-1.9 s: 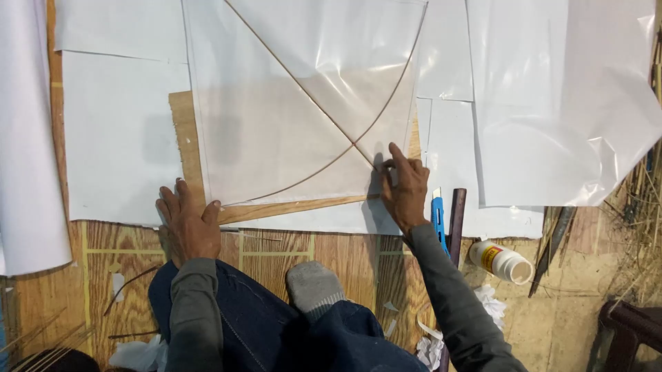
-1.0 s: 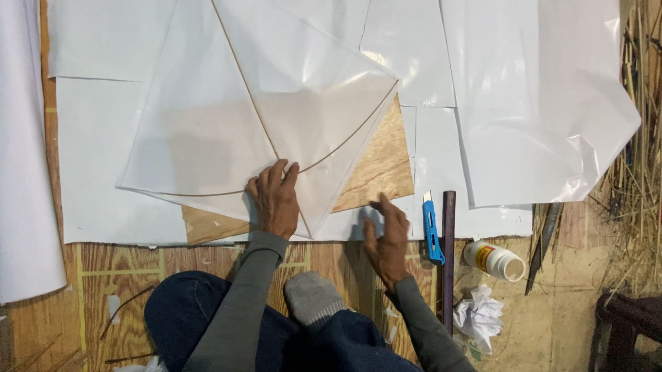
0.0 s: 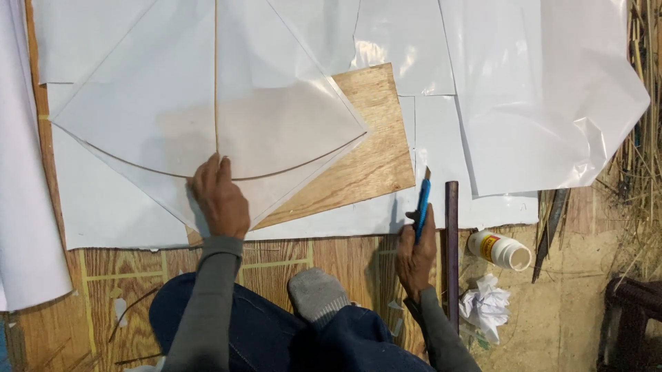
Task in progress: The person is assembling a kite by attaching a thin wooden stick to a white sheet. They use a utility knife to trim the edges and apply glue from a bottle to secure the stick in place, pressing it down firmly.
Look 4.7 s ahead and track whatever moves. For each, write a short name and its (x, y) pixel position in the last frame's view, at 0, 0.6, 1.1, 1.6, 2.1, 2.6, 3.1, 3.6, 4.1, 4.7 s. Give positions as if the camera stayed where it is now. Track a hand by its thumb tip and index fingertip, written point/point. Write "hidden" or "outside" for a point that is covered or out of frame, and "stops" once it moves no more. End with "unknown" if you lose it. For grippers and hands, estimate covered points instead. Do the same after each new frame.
translucent white kite with wooden sticks: (216, 105) (216, 107) (218, 107) (219, 108) (218, 109) (218, 111) (217, 112) (216, 112) (218, 110) (245, 116)
blue utility knife: (423, 203) (384, 155) (379, 151) (376, 149) (374, 150) (381, 172) (368, 181) (362, 176) (363, 172) (458, 200)
left hand: (226, 185)/(227, 162) (359, 132)/(356, 134) (359, 126)/(354, 132) (365, 125)/(354, 128) (365, 125)/(354, 128) (364, 123)/(353, 131) (332, 158)/(339, 149) (345, 152)/(339, 149) (344, 152)/(337, 152) (357, 178)/(354, 176)
right hand: (411, 228)/(429, 205) (382, 179)/(395, 159) (375, 180)/(386, 159) (373, 182)/(385, 158) (373, 183)/(384, 160) (380, 205)/(392, 183) (377, 202)/(382, 198) (372, 193)/(378, 192) (370, 192)/(378, 191) (450, 225)/(477, 212)

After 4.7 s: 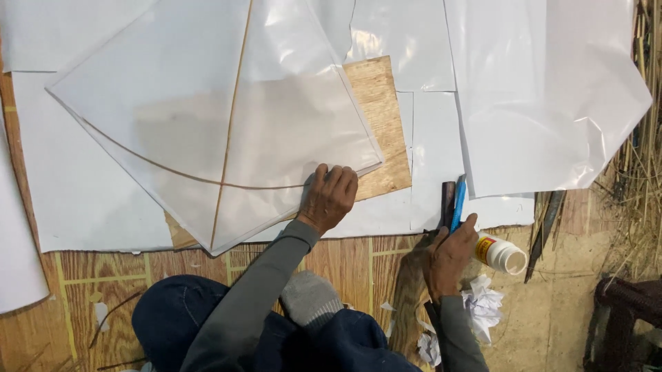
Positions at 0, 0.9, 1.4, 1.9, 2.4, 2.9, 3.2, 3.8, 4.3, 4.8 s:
blue utility knife: (458, 205) (436, 203) stops
left hand: (352, 179)/(350, 177) (338, 187)/(340, 183) (340, 189)/(343, 183) (338, 191)/(341, 186) (345, 187)/(343, 185) (348, 180)/(343, 183) (352, 178)/(342, 185) (327, 203)/(318, 196) (309, 195)/(302, 195) (310, 192)/(291, 180)
right hand: (447, 227)/(476, 215) (370, 180)/(364, 161) (377, 182)/(371, 163) (381, 182)/(381, 160) (379, 178)/(385, 151) (375, 176)/(389, 142) (396, 160)/(410, 138) (351, 138)/(363, 112) (348, 138)/(360, 114) (346, 139)/(359, 114)

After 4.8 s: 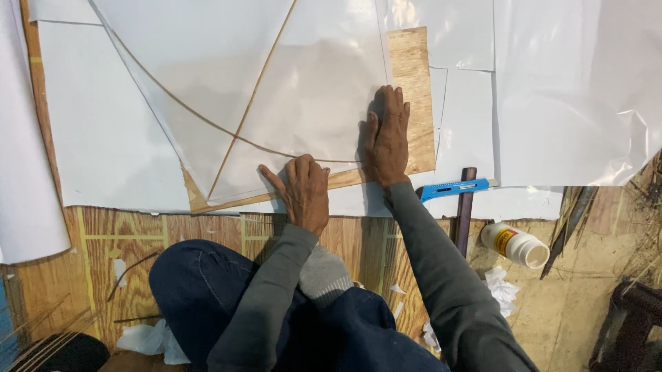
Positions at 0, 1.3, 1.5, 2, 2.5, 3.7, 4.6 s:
left hand: (329, 167)/(310, 154) (328, 170)/(315, 168) (352, 179)/(346, 162) (376, 201)/(361, 161) (326, 188)/(309, 162) (309, 170)/(302, 169) (277, 176)/(275, 176)
right hand: (372, 114)/(388, 87) (386, 154)/(431, 125) (386, 155)/(431, 124) (387, 153)/(441, 121) (391, 147)/(446, 118) (396, 122)/(448, 97) (404, 122)/(453, 96)

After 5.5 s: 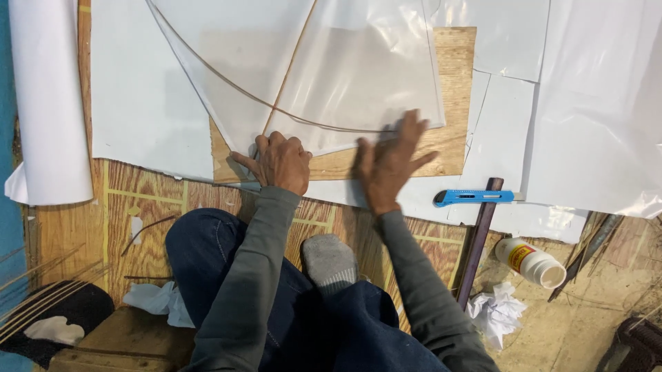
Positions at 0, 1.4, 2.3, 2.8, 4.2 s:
left hand: (303, 148)/(293, 157) (326, 157)/(314, 164) (320, 165)/(310, 154) (281, 174)/(287, 177) (297, 166)/(292, 163)
right hand: (362, 134)/(408, 110) (352, 162)/(360, 133) (343, 161)/(342, 135) (321, 155)/(307, 134) (341, 147)/(327, 122)

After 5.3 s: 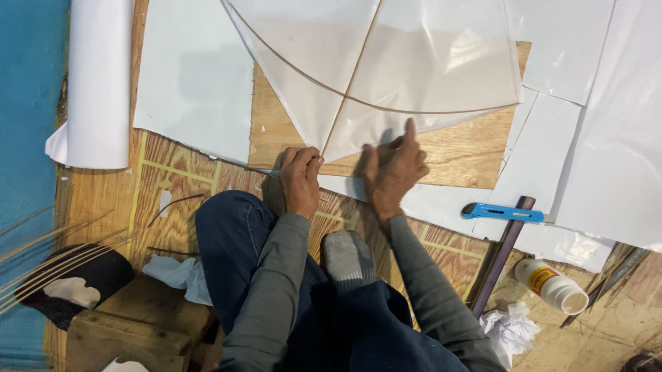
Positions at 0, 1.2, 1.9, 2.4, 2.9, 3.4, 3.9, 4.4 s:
translucent white kite with wooden sticks: (365, 41) (350, 37) (353, 35) (354, 37) (342, 31) (335, 32) stops
left hand: (318, 156)/(320, 157) (332, 162)/(319, 143) (340, 173)/(308, 143) (343, 173)/(331, 142) (329, 167)/(310, 136) (396, 150)/(392, 121) (405, 131)/(398, 105) (399, 131)/(398, 105)
right hand: (370, 146)/(412, 123) (427, 127)/(480, 118) (429, 131)/(480, 122) (346, 145)/(394, 116) (455, 140)/(501, 129) (447, 127)/(483, 105) (444, 124)/(480, 101) (419, 134)/(488, 96)

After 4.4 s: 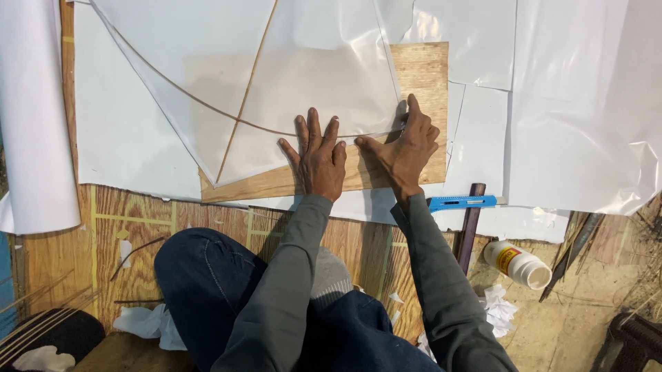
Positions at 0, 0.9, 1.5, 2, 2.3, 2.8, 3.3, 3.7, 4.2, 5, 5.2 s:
translucent white kite with wooden sticks: (257, 60) (259, 55) (259, 55) (262, 55) (277, 57) (282, 59) (288, 57) (284, 55) (291, 64) (311, 82) (312, 82)
left hand: (341, 143)/(336, 119) (368, 134)/(360, 111) (334, 141)/(311, 112) (380, 164)/(371, 129) (384, 179)/(377, 144) (379, 194)/(373, 156) (286, 197)/(243, 176) (312, 182)/(303, 161) (311, 179)/(313, 178) (318, 189)/(324, 190) (321, 191)/(326, 190)
right hand: (360, 142)/(413, 98) (397, 124)/(436, 89) (399, 123)/(447, 85) (400, 122)/(443, 88) (423, 104)/(460, 83) (379, 99)/(397, 66) (386, 100)/(404, 68) (418, 126)/(416, 112) (401, 164)/(397, 143) (416, 183)/(414, 169) (418, 181)/(419, 166)

